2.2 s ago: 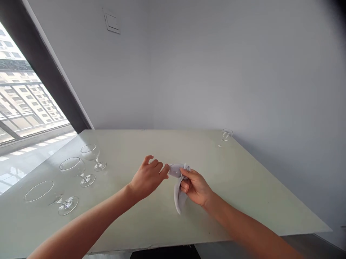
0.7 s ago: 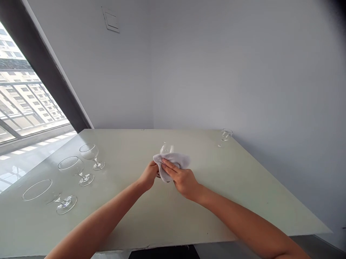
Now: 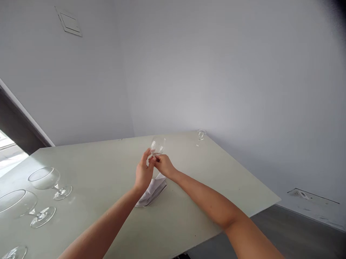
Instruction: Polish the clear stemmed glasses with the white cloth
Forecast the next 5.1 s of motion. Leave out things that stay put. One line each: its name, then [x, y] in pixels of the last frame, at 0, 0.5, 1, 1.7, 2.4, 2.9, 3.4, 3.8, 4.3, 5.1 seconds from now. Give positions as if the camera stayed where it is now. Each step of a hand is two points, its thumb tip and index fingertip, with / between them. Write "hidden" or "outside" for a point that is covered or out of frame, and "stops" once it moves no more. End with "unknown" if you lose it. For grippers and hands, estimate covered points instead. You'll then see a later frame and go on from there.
white cloth: [153, 191] [153, 191] [153, 191] [153, 191] [154, 189] [160, 180] [165, 179] [170, 178] [166, 169] [181, 169]
clear stemmed glass: [157, 150] [192, 140] stops
clear stemmed glass: [50, 182] [50, 182] [50, 182] [50, 182] [50, 182] [110, 166] [132, 166] [135, 167] [140, 167] [141, 169]
left hand: [154, 159]/[151, 150] [155, 183]/[158, 180] [154, 183]/[157, 180] [98, 173]/[86, 172] [71, 177]/[56, 178] [116, 166]/[115, 166] [134, 174]/[134, 173] [133, 175]/[133, 175] [139, 177]/[134, 169] [140, 177]/[136, 168]
right hand: [151, 160]/[150, 162] [189, 147]/[189, 149] [189, 145]/[189, 146] [148, 192]/[146, 186] [158, 182]/[152, 180] [147, 196]/[148, 195] unknown

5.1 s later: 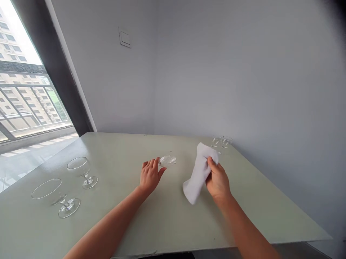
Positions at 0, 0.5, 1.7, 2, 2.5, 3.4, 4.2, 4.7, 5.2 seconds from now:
white cloth: [200, 171] [178, 173] [188, 186] [188, 182] [188, 180] [188, 180] [193, 178] [225, 182] [266, 169]
clear stemmed glass: [167, 160] [171, 170] [183, 175] [182, 178] [181, 178] [182, 179] [186, 174] [187, 178] [184, 166]
left hand: [165, 168]/[162, 160] [169, 173]/[166, 164] [176, 179]/[176, 172] [176, 182]/[174, 183] [174, 182]/[172, 187] [176, 183]/[175, 184] [178, 179]/[180, 171] [179, 181]/[181, 185] [178, 174]/[181, 174]
right hand: [206, 158]/[203, 158] [177, 176]/[173, 177] [190, 174]/[185, 177] [186, 187]/[183, 186] [187, 187]/[182, 184] [189, 184]/[187, 186] [193, 181]/[187, 182] [234, 186]/[233, 194] [238, 175]/[232, 174]

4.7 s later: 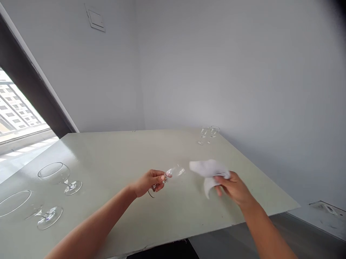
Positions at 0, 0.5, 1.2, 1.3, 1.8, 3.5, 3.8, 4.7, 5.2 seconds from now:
white cloth: [210, 173] [249, 156] [175, 167] [175, 168] [170, 160] [159, 192] [162, 181] [157, 182] [157, 182]
clear stemmed glass: [172, 173] [170, 160] [169, 166] [167, 165] [148, 152] [126, 145] [144, 147] [191, 134] [194, 134]
left hand: [166, 176]/[170, 180] [166, 170]/[169, 168] [163, 175]/[166, 169] [162, 173]/[165, 164] [150, 161]/[152, 156] [138, 152]/[132, 147] [150, 157]/[141, 149] [157, 168]/[158, 160] [156, 173]/[157, 168]
right hand: [219, 175]/[218, 183] [223, 165]/[217, 164] [169, 155]/[171, 164] [172, 149]/[171, 157] [174, 145]/[172, 149] [156, 177]/[162, 177] [154, 169]/[161, 170] [185, 144]/[183, 147] [190, 140]/[190, 141]

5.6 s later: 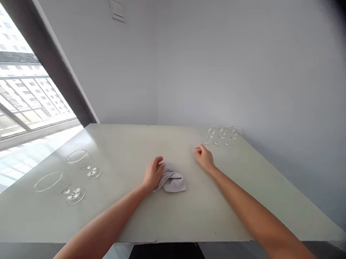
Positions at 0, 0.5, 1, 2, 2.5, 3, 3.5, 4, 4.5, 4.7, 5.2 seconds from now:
white cloth: [171, 180] [171, 180] [172, 169] [177, 159] [199, 156] [185, 177] [198, 146] [176, 159] [183, 171] [189, 182] [183, 188]
clear stemmed glass: [82, 163] [82, 163] [84, 163] [176, 159] [181, 153] [168, 147] [168, 148] [171, 149] [178, 160] [181, 172] [182, 176]
left hand: [163, 165]/[164, 160] [113, 167]/[103, 162] [97, 160]/[88, 160] [171, 165]/[174, 166] [174, 160]/[174, 149] [160, 158]/[160, 144] [158, 156]/[159, 146] [158, 156]/[163, 146] [172, 165]/[174, 159] [178, 179]/[178, 179] [175, 179]/[176, 181]
right hand: [195, 152]/[195, 150] [167, 183]/[158, 178] [171, 169]/[171, 171] [176, 161]/[173, 158] [185, 152]/[180, 149] [177, 155]/[181, 163] [202, 139]/[202, 139] [175, 160]/[171, 151] [185, 170]/[182, 168] [192, 181]/[191, 181] [190, 193]/[185, 186]

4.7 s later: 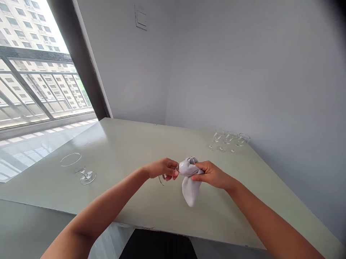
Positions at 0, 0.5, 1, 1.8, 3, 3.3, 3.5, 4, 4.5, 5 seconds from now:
white cloth: [190, 178] [184, 183] [189, 174] [186, 182] [193, 160] [209, 151] [182, 160] [194, 165] [191, 185] [210, 168]
clear stemmed glass: [183, 168] [184, 171] [184, 168] [188, 167] [183, 168] [181, 160] [180, 164] [180, 160] [183, 174] [192, 161]
left hand: [180, 174]/[180, 174] [177, 173]/[177, 176] [179, 170]/[177, 172] [178, 167]/[182, 164] [175, 173]/[179, 178] [173, 168]/[176, 171] [178, 176]/[177, 180] [175, 167]/[176, 163] [176, 177]/[179, 176] [185, 165]/[184, 172]
right hand: [193, 176]/[192, 176] [190, 185]/[186, 180] [192, 181]/[189, 180] [191, 175]/[189, 172] [204, 166]/[189, 168] [209, 163]/[198, 156] [186, 174]/[180, 168] [202, 156]/[196, 160] [192, 188]/[188, 186] [208, 162]/[206, 159]

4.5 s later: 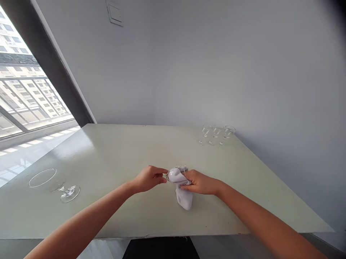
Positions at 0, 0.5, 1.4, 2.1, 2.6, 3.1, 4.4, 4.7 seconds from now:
white cloth: [182, 186] [199, 166] [168, 176] [170, 178] [168, 180] [174, 179] [170, 163] [171, 162]
clear stemmed glass: [172, 176] [181, 160] [183, 134] [193, 134] stops
clear stemmed glass: [52, 184] [52, 184] [52, 184] [52, 184] [52, 184] [81, 170] [170, 164] [165, 154]
left hand: [167, 180]/[170, 177] [175, 165]/[175, 172] [187, 140]/[185, 139] [192, 138]/[189, 134] [95, 185]/[83, 181] [90, 173]/[89, 170] [162, 168]/[165, 161] [160, 163]/[159, 152]
right hand: [183, 188]/[180, 187] [197, 159]/[196, 157] [168, 187]/[163, 184] [170, 189]/[164, 186] [169, 186]/[166, 186] [175, 174]/[174, 180] [172, 152]/[175, 157] unknown

